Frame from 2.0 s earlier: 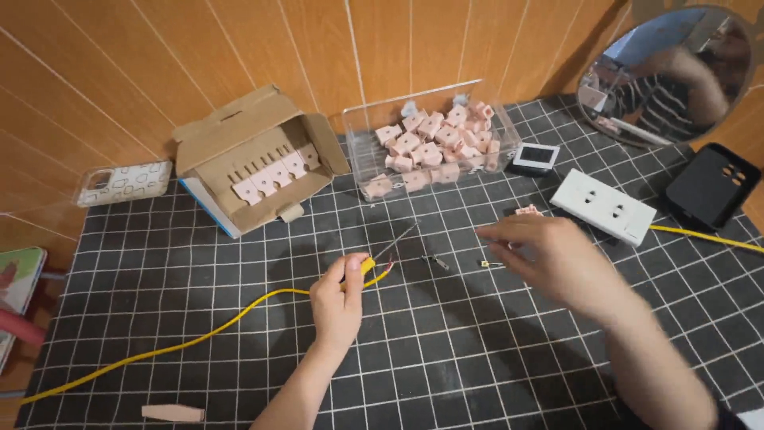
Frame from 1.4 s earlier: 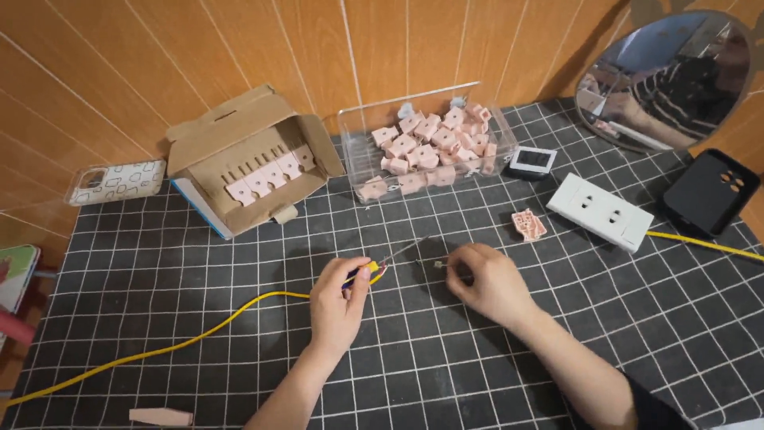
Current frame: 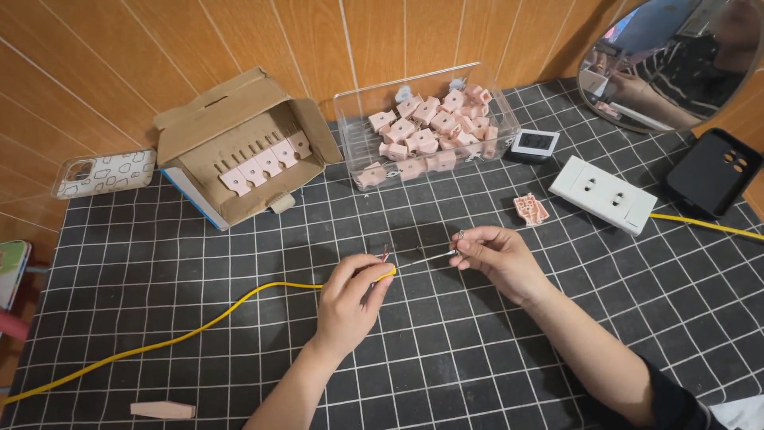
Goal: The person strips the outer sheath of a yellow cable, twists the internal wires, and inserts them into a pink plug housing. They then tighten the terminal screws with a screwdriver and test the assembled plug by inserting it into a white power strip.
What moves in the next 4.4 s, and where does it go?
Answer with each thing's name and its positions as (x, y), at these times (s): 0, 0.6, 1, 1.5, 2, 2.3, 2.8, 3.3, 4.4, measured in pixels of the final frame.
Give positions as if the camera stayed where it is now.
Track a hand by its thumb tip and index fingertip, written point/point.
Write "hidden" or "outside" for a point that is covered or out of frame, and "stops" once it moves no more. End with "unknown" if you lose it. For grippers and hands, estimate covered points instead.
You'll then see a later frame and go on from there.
metal plug prong: (458, 244) (458, 244) (459, 243) (458, 244) (453, 244) (444, 244) (444, 265) stops
metal plug prong: hidden hidden hidden hidden hidden hidden hidden (481, 248) (457, 239)
left hand: (389, 275)/(392, 267) (390, 273)/(393, 255) (392, 274)/(393, 257) (386, 271)/(394, 260) (376, 265)/(388, 267) (356, 257)/(373, 262) (360, 258)/(372, 261) (362, 259)/(375, 262) (382, 266)/(386, 262)
right hand: (460, 242)/(452, 237) (456, 245)/(454, 239) (455, 246)/(453, 240) (456, 247)/(454, 239) (456, 252)/(453, 244) (450, 251)/(448, 242) (471, 259)/(467, 247) (489, 255)/(493, 253) (463, 241)/(458, 235)

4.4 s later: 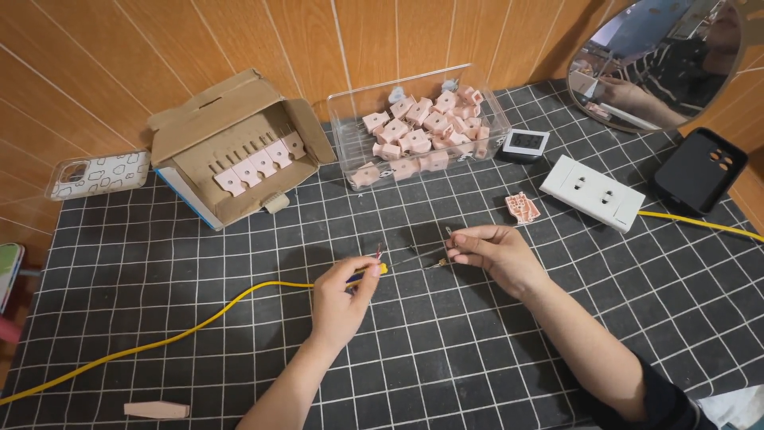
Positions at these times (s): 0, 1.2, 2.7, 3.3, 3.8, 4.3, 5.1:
yellow and blue screwdriver: (383, 269) (389, 269) (343, 245) stops
yellow cable with stripped end: (211, 319) (211, 319) (211, 319) (214, 321) (232, 326) stops
metal plug prong: (450, 238) (449, 246) (444, 244) (445, 245) (437, 254) (427, 272) (431, 275)
left hand: (376, 264)/(380, 260) (384, 275)/(388, 253) (342, 250)/(338, 242) (371, 271)/(373, 263) (393, 286)/(411, 274) (393, 293)/(424, 288) (401, 300)/(425, 299)
right hand: (456, 240)/(451, 234) (448, 250)/(449, 242) (442, 253)/(437, 244) (447, 246)/(441, 241) (444, 256)/(438, 251) (432, 274)/(424, 273) (435, 277)/(425, 274)

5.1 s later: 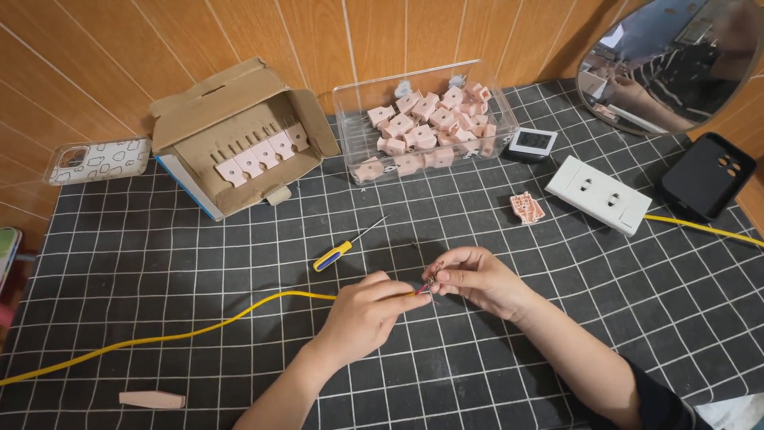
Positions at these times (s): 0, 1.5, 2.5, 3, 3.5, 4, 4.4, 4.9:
yellow and blue screwdriver: (346, 246) (373, 268) (380, 273) (380, 273) (340, 253) stops
metal plug prong: (434, 275) (440, 252) (440, 253) (439, 254) (434, 258) (423, 235) (426, 237) (432, 241)
left hand: (403, 300)/(429, 300) (369, 269)/(373, 263) (373, 278)/(383, 266) (375, 281)/(390, 275) (347, 259)/(344, 248) (394, 277)/(399, 280) (397, 282)/(398, 280) (404, 285)/(401, 283)
right hand: (439, 277)/(428, 274) (445, 249)/(440, 245) (443, 253)/(442, 248) (443, 253)/(443, 246) (435, 256)/(434, 254) (439, 262)/(438, 250) (435, 261)/(434, 255) (447, 254)/(443, 252)

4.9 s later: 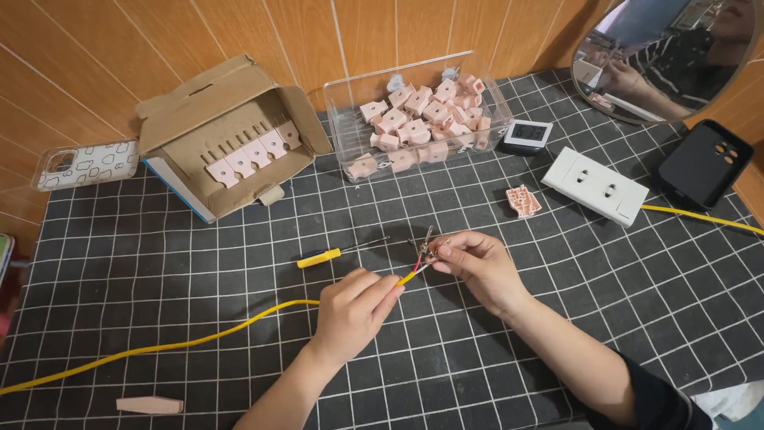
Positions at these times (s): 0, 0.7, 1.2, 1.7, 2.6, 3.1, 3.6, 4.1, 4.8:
yellow and blue screwdriver: (335, 253) (335, 253) (335, 253) (335, 253) (355, 272) (358, 277) (361, 273) (362, 278) (366, 278)
left hand: (400, 285)/(397, 283) (396, 283)/(396, 282) (397, 283)/(398, 283) (381, 269)/(388, 261) (349, 268)/(358, 268) (354, 269)/(359, 267) (363, 283)/(371, 271) (356, 279)/(366, 266) (359, 279)/(367, 265)
right hand: (443, 252)/(439, 249) (437, 262)/(436, 255) (438, 258)/(430, 250) (435, 254)/(426, 248) (434, 257)/(424, 250) (429, 263)/(421, 257) stops

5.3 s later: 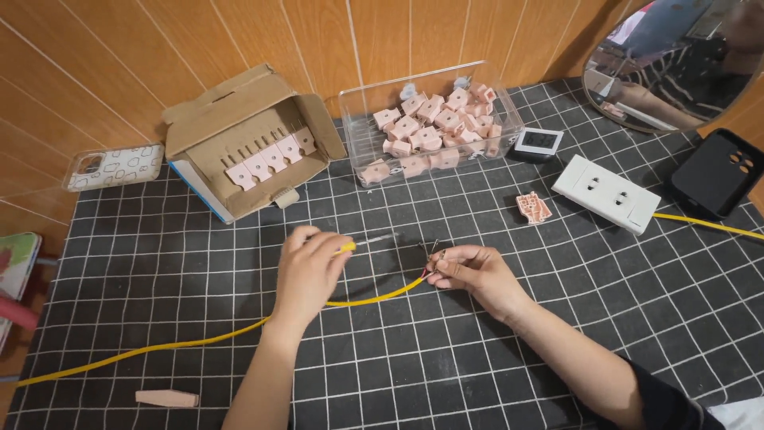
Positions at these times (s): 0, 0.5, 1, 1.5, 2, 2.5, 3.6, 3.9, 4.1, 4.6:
yellow cable with stripped end: (240, 332) (242, 336) (233, 352) (250, 364) (249, 374) (251, 378) (251, 352) (252, 358) (251, 358) (250, 379)
metal plug prong: (438, 259) (434, 261) (406, 240) (438, 256) (445, 259) (448, 260) (449, 262) (455, 265) (454, 268) (427, 277)
metal plug prong: (432, 251) (428, 252) (393, 237) (424, 253) (430, 258) (431, 257) (433, 260) (438, 265) (434, 269) (411, 278)
pink plug housing base: (534, 207) (534, 207) (524, 206) (467, 237) (437, 264) (439, 265) (436, 274) (437, 278) (439, 280) (421, 300)
left hand: (349, 255)/(350, 244) (395, 289)/(400, 308) (390, 276)/(401, 283) (419, 301)/(432, 312) (425, 306)/(437, 320) (427, 308)/(437, 320) (427, 300)/(434, 297) (425, 299)/(442, 307) (429, 302)/(431, 322) (407, 279)/(410, 264)
right hand: (436, 264)/(429, 257) (440, 259)/(434, 248) (520, 210)/(536, 200) (465, 242)/(463, 235) (438, 278)/(420, 247) (436, 272)/(420, 254) (438, 272)/(417, 260) (443, 276)/(422, 263) (441, 278)/(422, 267) (415, 287)/(396, 293)

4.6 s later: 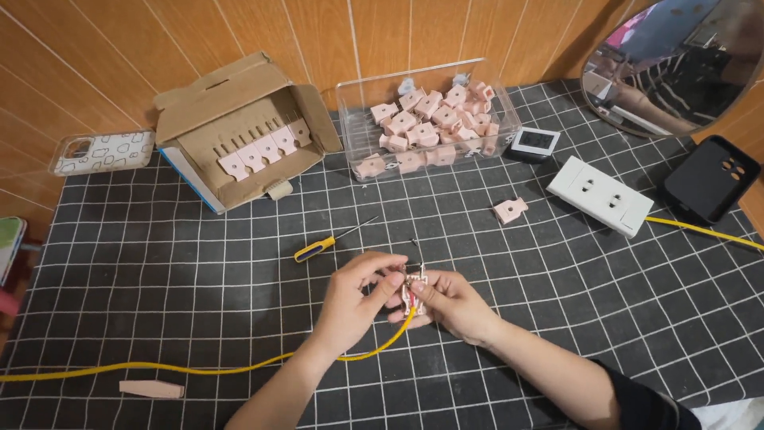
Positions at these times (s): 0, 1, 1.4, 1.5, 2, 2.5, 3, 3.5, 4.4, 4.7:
yellow cable with stripped end: (239, 369) (232, 383) (230, 387) (229, 387) (234, 339) (234, 364) (234, 340) (214, 348) (239, 346) (238, 349)
metal plug prong: (421, 271) (411, 296) (410, 298) (413, 299) (447, 243) (454, 250) (452, 247) (447, 248) (438, 249) (438, 254)
metal plug prong: (405, 272) (399, 305) (398, 307) (401, 307) (436, 241) (443, 246) (442, 244) (436, 246) (427, 248) (427, 253)
pink plug housing base: (414, 294) (412, 322) (413, 324) (413, 324) (434, 262) (436, 267) (438, 263) (431, 273) stops
pink plug housing cover: (510, 210) (510, 210) (510, 210) (510, 210) (510, 210) (510, 210) (510, 210) (520, 209) (371, 257) (385, 254)
left hand: (401, 273)/(404, 258) (404, 296)/(406, 299) (405, 300)/(409, 301) (406, 299)/(410, 300) (422, 298)/(410, 300) (416, 293)/(418, 318) (395, 279)/(387, 277) (515, 220)/(502, 208) (374, 279)/(386, 248) (384, 272)/(393, 243)
right hand: (409, 281)/(390, 287) (408, 308)/(391, 325) (405, 316)/(396, 333) (403, 317)/(396, 335) (433, 253)/(414, 252) (436, 263)/(420, 253) (436, 256)/(421, 254) (426, 257)/(416, 264) (426, 260)/(411, 268) (423, 264)/(411, 273)

